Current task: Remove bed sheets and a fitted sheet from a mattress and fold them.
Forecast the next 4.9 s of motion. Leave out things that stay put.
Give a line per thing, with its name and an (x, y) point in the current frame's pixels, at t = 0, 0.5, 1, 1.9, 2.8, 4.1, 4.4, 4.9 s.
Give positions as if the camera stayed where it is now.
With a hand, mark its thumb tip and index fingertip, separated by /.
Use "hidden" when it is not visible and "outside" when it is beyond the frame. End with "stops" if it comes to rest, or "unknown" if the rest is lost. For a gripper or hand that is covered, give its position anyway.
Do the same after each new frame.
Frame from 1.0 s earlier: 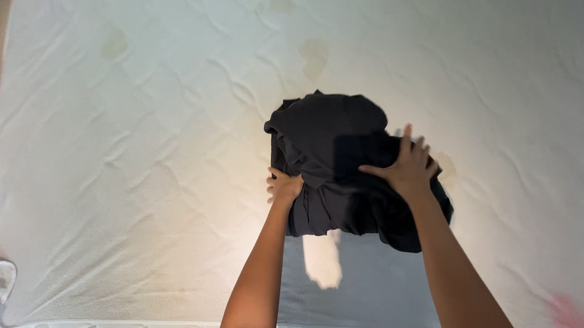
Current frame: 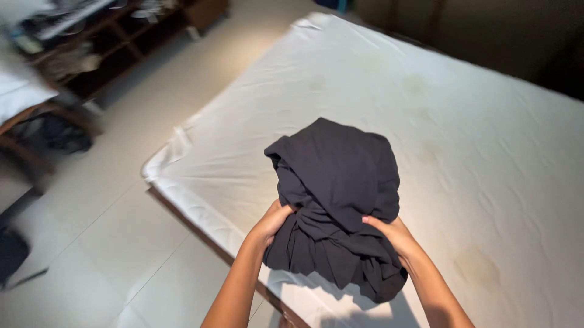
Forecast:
bundled dark gray bed sheet: (336, 205) (151, 173) (18, 99) outside outside outside outside outside
left hand: (300, 203)/(304, 195) (99, 199)/(114, 194) outside outside outside outside outside outside
right hand: (363, 217)/(364, 204) (174, 176)/(197, 154) (22, 87)/(59, 83) outside outside outside outside outside

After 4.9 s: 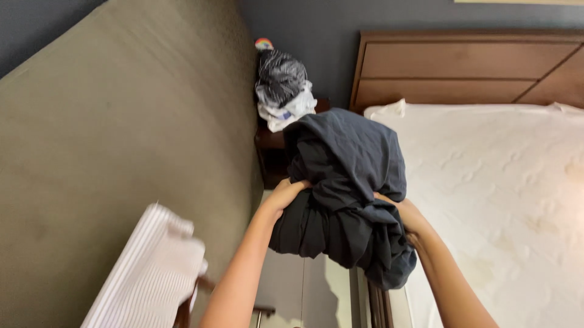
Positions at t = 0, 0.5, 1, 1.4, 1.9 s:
bundled dark gray bed sheet: (344, 193) (332, 113) (315, 66) (298, 53) (306, 93)
left hand: (311, 183)/(311, 179) (309, 103)/(308, 103) (297, 53)/(283, 53) (290, 45)/(278, 38) (300, 85)/(300, 78)
right hand: (375, 192)/(372, 196) (353, 106)/(353, 119) (334, 63)/(334, 73) (314, 64)/(314, 68) (316, 108)/(318, 104)

